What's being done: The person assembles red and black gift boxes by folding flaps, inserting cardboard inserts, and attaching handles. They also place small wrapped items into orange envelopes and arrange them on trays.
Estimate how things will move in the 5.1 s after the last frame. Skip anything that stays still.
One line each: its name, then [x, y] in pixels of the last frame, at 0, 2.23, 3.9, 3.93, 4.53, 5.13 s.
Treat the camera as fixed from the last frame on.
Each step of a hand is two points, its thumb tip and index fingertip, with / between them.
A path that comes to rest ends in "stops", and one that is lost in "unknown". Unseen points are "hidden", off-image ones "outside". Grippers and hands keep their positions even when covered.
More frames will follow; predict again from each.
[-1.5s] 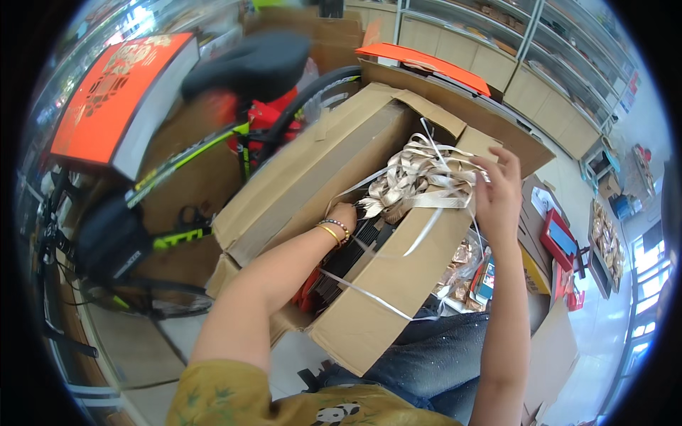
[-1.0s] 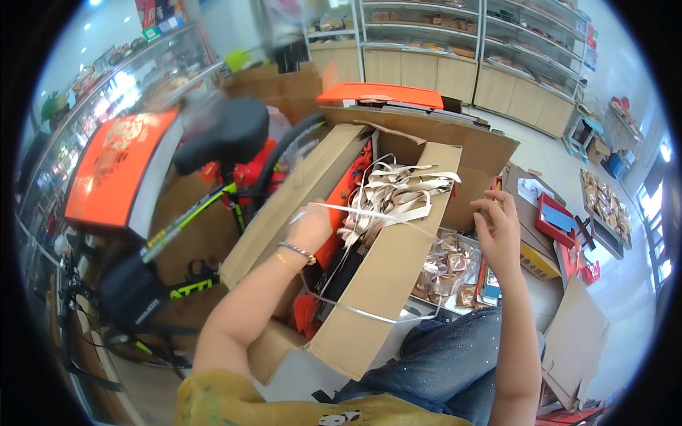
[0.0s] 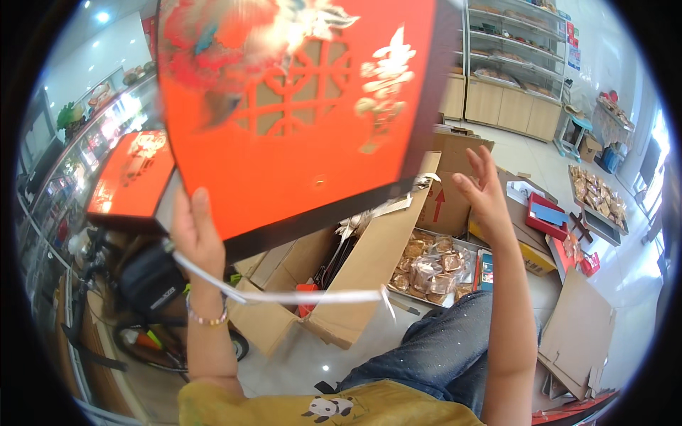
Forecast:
red and black gift bag: [304, 112] hidden [588, 267] [591, 268] [580, 267] [570, 279]
cream ribbon handle: hidden [405, 113] hidden hidden hidden [528, 199]
cream ribbon handle: hidden [376, 132] hidden hidden hidden [528, 199]
white plastic packing strap: [288, 297] [390, 304] stops
left hand: [202, 192]/[200, 171] [367, 95]/[367, 103] [575, 201]/[569, 176] [575, 204]/[569, 178] [557, 191]/[555, 191] [533, 208]/[534, 213]

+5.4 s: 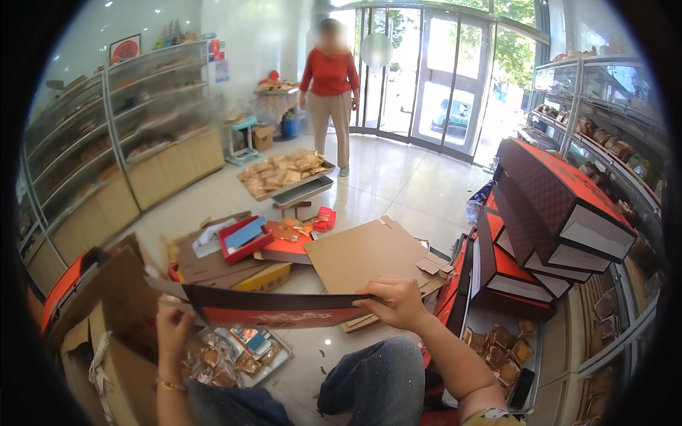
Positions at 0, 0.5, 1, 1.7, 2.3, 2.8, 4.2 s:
red and black gift bag: [275, 309] [284, 302] [255, 302] [246, 369] [248, 321] [262, 326] [257, 363]
cream ribbon handle: [170, 301] [177, 296] [154, 284] [134, 327] [74, 334] hidden [114, 324]
cream ribbon handle: [170, 301] [177, 296] [176, 363] [122, 332] [62, 333] hidden [154, 391]
left hand: [190, 310]/[190, 313] [198, 312]/[190, 317] [174, 302]/[174, 312] [194, 366]/[168, 372] unknown
right hand: [359, 304]/[361, 295] [369, 289]/[371, 281] [335, 277]/[343, 231] [291, 368]/[279, 323] [316, 313]/[315, 303] [346, 303]/[336, 279] [309, 299]/[299, 304]

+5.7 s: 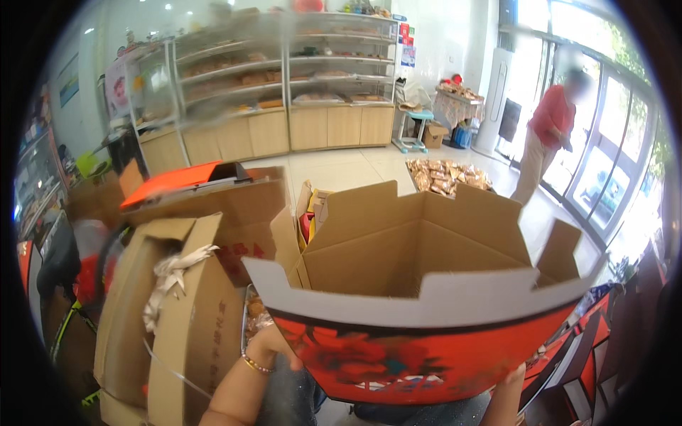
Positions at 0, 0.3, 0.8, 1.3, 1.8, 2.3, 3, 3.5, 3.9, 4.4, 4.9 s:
red and black gift bag: [416, 319] [434, 323] [431, 302] [416, 355] [425, 344] [431, 348] [424, 360] [428, 363] [431, 358] stops
left hand: [297, 360]/[332, 321] [302, 362]/[328, 303] [349, 327]/[338, 268] [360, 375]/[360, 344] [367, 367]/[361, 329] [378, 343]/[369, 320] [384, 321]/[385, 323] [386, 337]/[384, 325] [391, 338]/[391, 334] [398, 307]/[386, 318] [398, 345]/[394, 323]
right hand: [502, 350]/[494, 325] [507, 378]/[505, 346] [479, 336]/[481, 323] [449, 378]/[450, 370] [481, 350]/[486, 336] [433, 363]/[436, 357] [432, 352]/[443, 355] [454, 355]/[487, 352] [456, 358]/[474, 352] [490, 327]/[487, 344] [463, 366]/[477, 350]

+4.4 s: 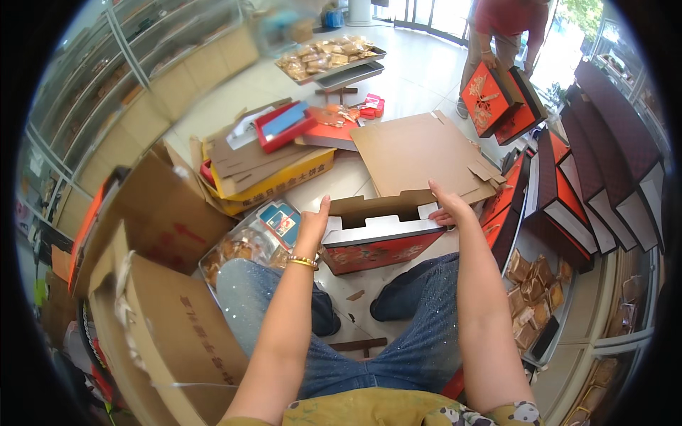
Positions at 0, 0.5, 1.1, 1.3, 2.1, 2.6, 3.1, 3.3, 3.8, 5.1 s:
red and black gift bag: [382, 234] [385, 236] [379, 240] [385, 212] [328, 220] [328, 220] [328, 220] [328, 220] [328, 220] [334, 234]
cream ribbon handle: hidden hidden hidden [287, 237] [328, 244] [342, 245] [362, 236] [373, 249] [361, 232] [422, 206]
cream ribbon handle: hidden hidden hidden [287, 237] [313, 254] [333, 246] [359, 256] [360, 265] [340, 254] [311, 270]
left hand: [324, 200]/[322, 217] [345, 238]/[329, 218] [313, 211]/[317, 225] [283, 211]/[286, 214] [354, 255]/[345, 259] [383, 264]/[375, 262] [356, 259]/[356, 278] [360, 265]/[358, 286] [358, 263]/[360, 283] [307, 229]/[296, 236]
right hand: [431, 179]/[440, 197] [425, 228]/[431, 207] [404, 258]/[394, 210] [414, 225]/[420, 184] [356, 246]/[358, 246] [370, 231]/[350, 250] [373, 223]/[364, 233] [386, 222]/[372, 234] [370, 227]/[355, 236] [427, 200]/[414, 203]

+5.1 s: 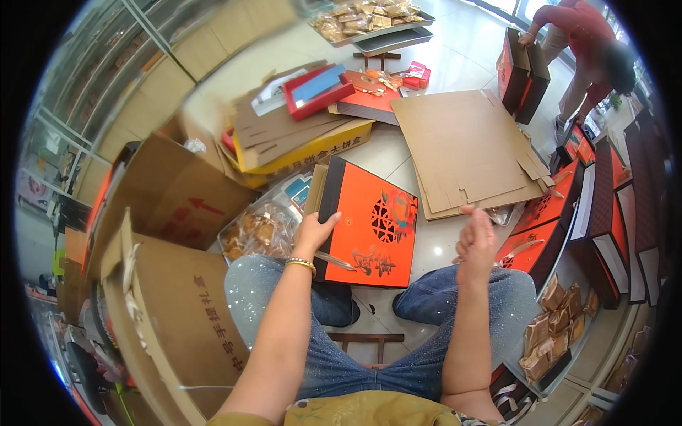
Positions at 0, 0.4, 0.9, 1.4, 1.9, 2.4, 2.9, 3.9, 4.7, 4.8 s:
red and black gift bag: [364, 224] [368, 227] [377, 253] [376, 254] [375, 253] [371, 252] [373, 246] [365, 246] stops
cream ribbon handle: [471, 216] [394, 261] [390, 225] [389, 228] [393, 231] [392, 232] [400, 248] [394, 234] [387, 241] [387, 241]
cream ribbon handle: [335, 261] [346, 272] [357, 285] [356, 288] [357, 288] [366, 289] [390, 284] [358, 253] [349, 259] [349, 261]
left hand: [335, 215]/[322, 220] [367, 233]/[365, 231] [372, 228]/[378, 240] [377, 225]/[379, 225] [379, 225]/[381, 225] [373, 225]/[371, 228] [398, 256]/[382, 250] [361, 256]/[358, 265] [351, 258]/[351, 269] [352, 261]/[352, 271]
right hand: [478, 210]/[462, 210] [396, 226]/[393, 230] [390, 223]/[388, 224] [388, 227]/[387, 227] [390, 227]/[391, 226] [391, 228]/[391, 226] [402, 234]/[398, 242] [406, 246]/[406, 251] [366, 279]/[368, 282] [366, 279]/[368, 281]

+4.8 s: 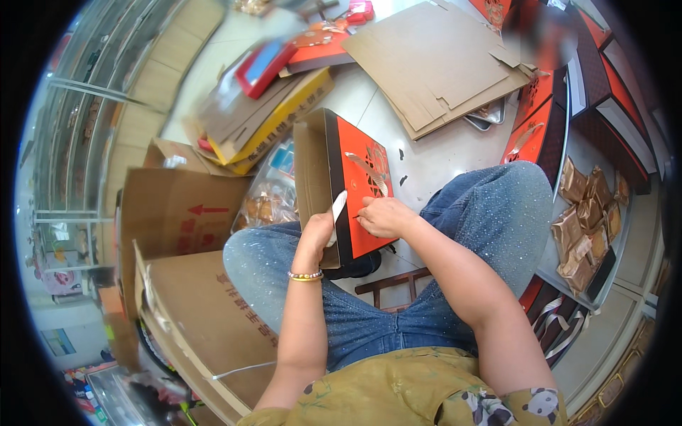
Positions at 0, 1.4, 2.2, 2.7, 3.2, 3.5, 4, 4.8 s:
red and black gift bag: [346, 183] [347, 183] [345, 186] [344, 186] [344, 186] [347, 186] [361, 153] [391, 168]
cream ribbon handle: [370, 174] [370, 174] [371, 176] [373, 177] [371, 180] [377, 176] [385, 138] hidden
cream ribbon handle: [338, 207] [345, 211] [341, 213] [341, 213] [350, 222] [325, 207] [340, 204] [386, 191]
left hand: [340, 205]/[345, 216] [348, 213]/[353, 213] [346, 213]/[351, 213] [347, 215]/[351, 215] [341, 220]/[337, 221] [330, 199]/[338, 202] [332, 188]/[335, 180] [432, 157]/[431, 162]
right hand: [361, 219]/[366, 221] [356, 211]/[363, 218] [359, 212]/[364, 220] [358, 213]/[365, 214] [358, 218]/[361, 218] [369, 215]/[374, 215] [386, 157]/[391, 148] [434, 132]/[445, 113]

